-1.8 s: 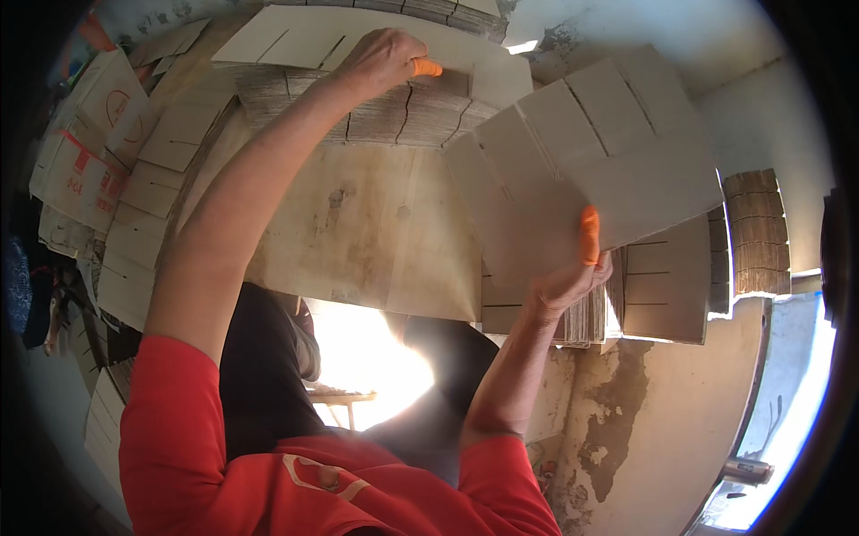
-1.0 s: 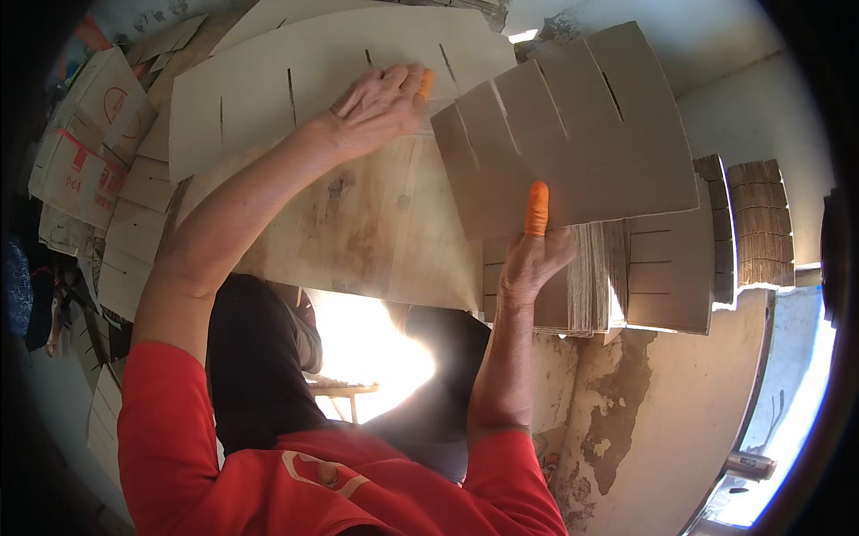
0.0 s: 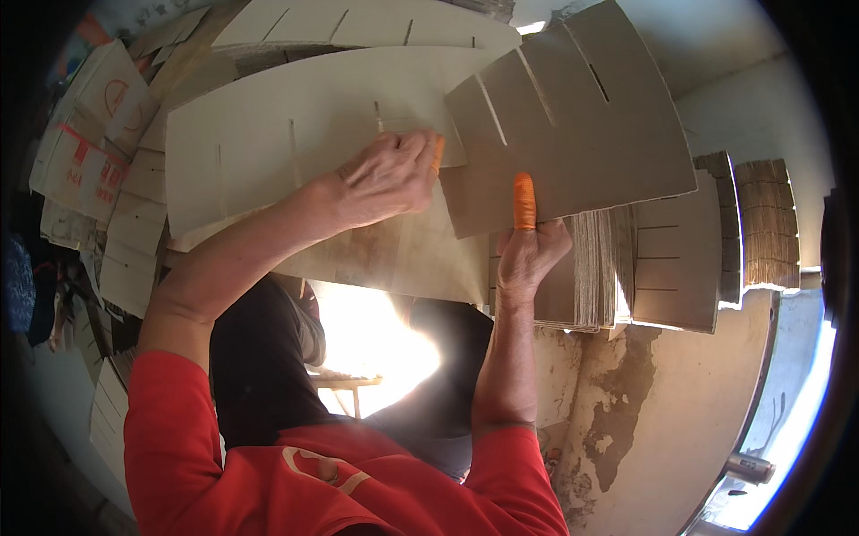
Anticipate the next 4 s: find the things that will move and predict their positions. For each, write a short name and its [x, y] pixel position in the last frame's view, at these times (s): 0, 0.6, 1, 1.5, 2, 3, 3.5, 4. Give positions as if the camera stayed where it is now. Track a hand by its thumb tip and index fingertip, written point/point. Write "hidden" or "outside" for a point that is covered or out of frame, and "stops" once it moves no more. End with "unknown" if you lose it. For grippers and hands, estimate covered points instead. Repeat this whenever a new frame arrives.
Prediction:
short slotted cardboard sheet: [568, 125] [563, 130] [547, 133] [547, 132] [555, 132] [526, 137] [523, 133] [524, 130]
long slotted cardboard sheet: [336, 131] [349, 171] [371, 199] [369, 192] [364, 190] hidden hidden hidden
long slotted cardboard sheet: [369, 24] [369, 24] [369, 24] [370, 35] [365, 57] [376, 194] [375, 190] [371, 187]
left hand: [395, 168]/[418, 142] [413, 224]/[440, 199] [442, 84]/[443, 51] [422, 61]/[423, 59] [412, 87]/[433, 69] [457, 106]/[453, 65] [420, 60]/[426, 59] [420, 50]/[427, 43]
right hand: [524, 185]/[518, 183] [510, 200]/[511, 188] [504, 187]/[495, 197] [498, 194]/[496, 184] [502, 191]/[497, 181] [506, 197]/[499, 210] [500, 191]/[499, 208] [499, 188]/[500, 212]

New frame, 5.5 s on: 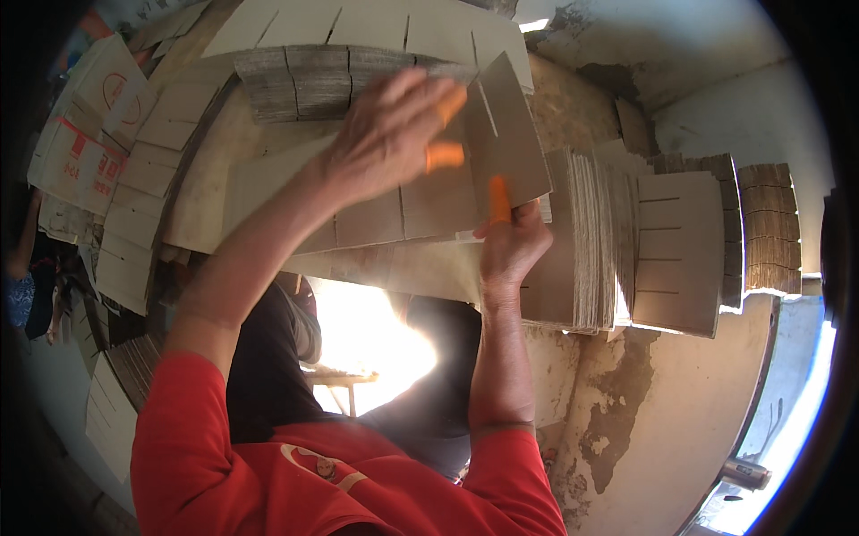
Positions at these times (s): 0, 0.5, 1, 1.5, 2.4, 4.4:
short slotted cardboard sheet: [503, 147] [500, 144] [511, 139] [447, 209] [454, 306] [454, 306]
long slotted cardboard sheet: hidden hidden hidden [305, 248] [350, 252] [294, 246]
long slotted cardboard sheet: hidden hidden hidden [318, 214] [355, 189] [307, 190]
long slotted cardboard sheet: [369, 194] [368, 181] [364, 219] [309, 194] [288, 170] [288, 170]
long slotted cardboard sheet: [369, 27] [373, 33] [362, 87] [320, 148] [355, 131] [355, 131]
short slotted cardboard sheet: hidden hidden hidden hidden [539, 229] [455, 166]
left hand: [451, 140]/[460, 95] [425, 70]/[440, 59] [431, 159]/[440, 142] [383, 122]/[387, 86] [315, 222]/[335, 209] [325, 184]/[331, 171]
right hand: [496, 204]/[496, 194] [494, 205]/[496, 197] [489, 202]/[547, 164] [467, 127]/[463, 108] [558, 259]/[579, 249] [528, 206]/[551, 172]

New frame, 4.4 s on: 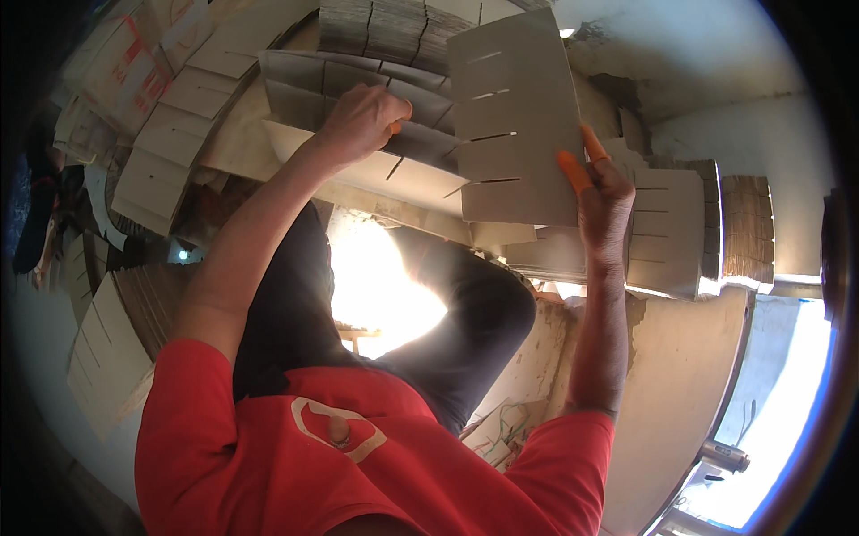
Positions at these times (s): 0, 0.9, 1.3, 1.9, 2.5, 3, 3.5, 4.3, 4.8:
short slotted cardboard sheet: [514, 123] [499, 120] [489, 123] [461, 129] [459, 150] [457, 162] stops
short slotted cardboard sheet: hidden hidden hidden hidden [565, 202] [565, 202] [639, 158] [444, 95] [393, 115]
left hand: [393, 125]/[400, 115] [398, 67]/[393, 63] [397, 63]/[392, 63] [422, 68]/[414, 58] [420, 168]/[419, 169] [369, 168]/[378, 136] [353, 162]/[356, 135] [353, 161]/[356, 154] [351, 156]/[358, 149]
right hand: [564, 161]/[582, 139] [543, 160]/[561, 127] [528, 153]/[532, 118] [491, 175]/[496, 125] [465, 213]/[477, 152] [566, 227]/[591, 217] [641, 209]/[648, 209] [494, 117]/[513, 77] [409, 154]/[422, 95]

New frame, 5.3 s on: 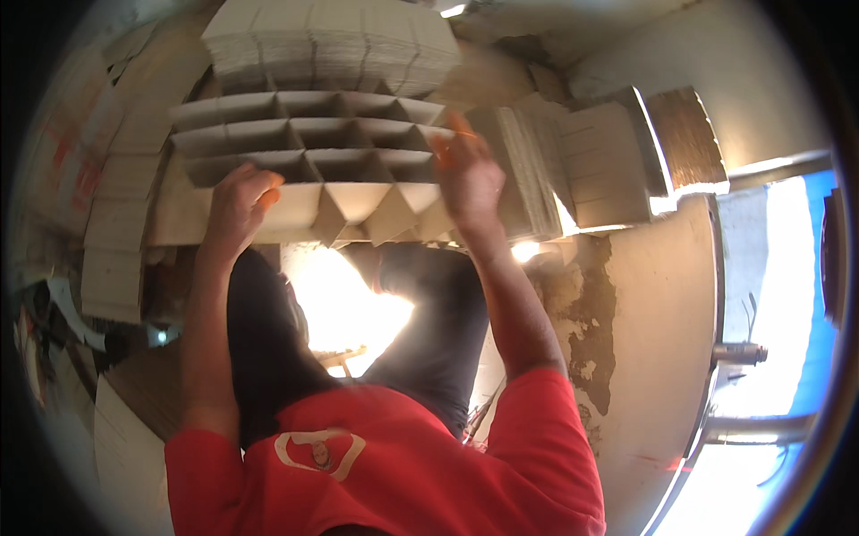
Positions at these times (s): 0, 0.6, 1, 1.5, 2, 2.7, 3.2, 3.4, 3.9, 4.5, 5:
short slotted cardboard sheet: [409, 161] [432, 165] [432, 165] [432, 165] [432, 165] [432, 165] [432, 165] hidden hidden hidden hidden
long slotted cardboard sheet: [302, 204] [319, 208] [297, 205] [298, 218] [283, 220] [294, 213] [295, 207] [297, 197] hidden hidden hidden
long slotted cardboard sheet: [309, 166] [291, 154] [291, 154] [291, 154] [291, 154] [291, 154] [291, 154] [340, 147] hidden hidden hidden
long slotted cardboard sheet: [309, 134] [308, 129] [308, 129] [308, 129] [308, 129] [308, 129] [308, 129] [293, 125] hidden hidden hidden
long slotted cardboard sheet: [309, 105] [309, 103] [309, 103] [309, 103] [309, 103] [309, 103] [309, 103] [275, 101] hidden hidden hidden
short slotted cardboard sheet: [376, 167] [371, 227] [371, 227] [371, 227] [371, 227] [371, 227] [371, 227] [373, 183] hidden hidden hidden
short slotted cardboard sheet: [315, 172] [320, 225] [320, 225] [320, 225] [320, 225] [320, 225] [320, 225] [320, 178] hidden hidden hidden
short slotted cardboard sheet: hidden [485, 165] [514, 124] [294, 109] [262, 134] [249, 147] [256, 170] [267, 173] hidden hidden hidden
left hand: [271, 194]/[273, 182] [262, 194]/[268, 168] [229, 199]/[225, 161] [221, 202]/[220, 188] [224, 197]/[224, 188] [227, 190]/[227, 183] [226, 195]/[225, 179] [238, 193]/[235, 147] [234, 155]/[261, 126] [148, 157]/[145, 154] [152, 171]/[144, 158]
right hand: [434, 151]/[443, 127] [503, 187]/[521, 185] [569, 171]/[568, 168] [338, 116]/[355, 56] [282, 139]/[278, 92] [261, 153]/[257, 139] [254, 178]/[269, 163] [329, 102]/[366, 80] [362, 171]/[353, 149] [500, 174]/[515, 154] [513, 182]/[526, 180]

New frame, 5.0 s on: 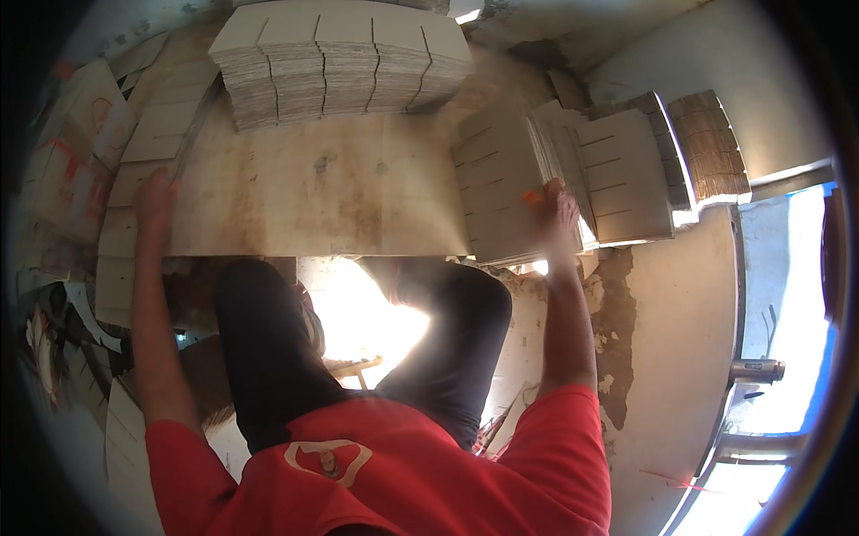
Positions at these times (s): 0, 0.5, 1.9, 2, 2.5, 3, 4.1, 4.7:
short slotted cardboard sheet: [499, 181] [525, 51] [511, 70] [509, 70] [504, 72] [495, 80] [496, 74] [487, 86]
long slotted cardboard sheet: [342, 27] [342, 27] [327, 65] [330, 68] [328, 119] [350, 153] [360, 159] hidden
long slotted cardboard sheet: hidden hidden hidden hidden [349, 26] [349, 26] [348, 55] [368, 149]
left hand: [169, 181]/[161, 168] [380, 59]/[374, 32] [385, 93]/[392, 81] [391, 105]/[399, 91] [390, 143]/[398, 126] [422, 138]/[420, 111] [394, 108]/[406, 92] [429, 106]/[424, 76]
right hand: [535, 193]/[548, 191] [530, 132]/[540, 131] [498, 132]/[497, 131] [498, 136]/[494, 133] [490, 133]/[487, 131] [475, 134]/[470, 136] [469, 133]/[467, 135] [474, 150]/[471, 146]

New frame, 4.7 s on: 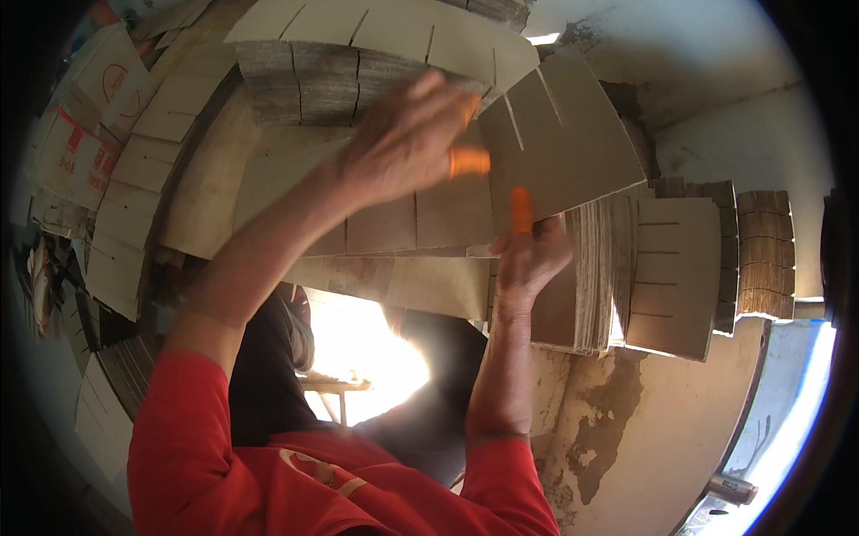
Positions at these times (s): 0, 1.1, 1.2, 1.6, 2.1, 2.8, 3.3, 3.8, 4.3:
short slotted cardboard sheet: [553, 145] [527, 141] [527, 140] [530, 151] [524, 151] [532, 146] [479, 223] [483, 244] [474, 311]
long slotted cardboard sheet: hidden hidden hidden hidden hidden hidden [345, 247] [334, 225] [345, 268]
long slotted cardboard sheet: [376, 201] [369, 218] [368, 224] hidden hidden hidden [344, 226] [344, 221] [345, 216]
long slotted cardboard sheet: [389, 29] [365, 79] [363, 82] [364, 191] [381, 190] [374, 218] [341, 211] [342, 196] [342, 182]
long slotted cardboard sheet: hidden hidden hidden [391, 29] [386, 40] [375, 75] [337, 174] [354, 147] [343, 156]
left hand: [473, 149]/[474, 108] [423, 151]/[443, 133] [418, 165]/[437, 147] [462, 189]/[467, 146] [443, 71]/[445, 70] [447, 148]/[463, 129] [392, 163]/[386, 162] [342, 153]/[341, 122] [455, 201]/[477, 140]
right hand: [517, 213]/[514, 209] [504, 197]/[507, 208] [509, 198]/[515, 217] [513, 203]/[517, 228] [507, 204]/[520, 235] [505, 204]/[565, 174] [500, 158]/[495, 129] [482, 199]/[503, 170] [478, 343]/[541, 327]

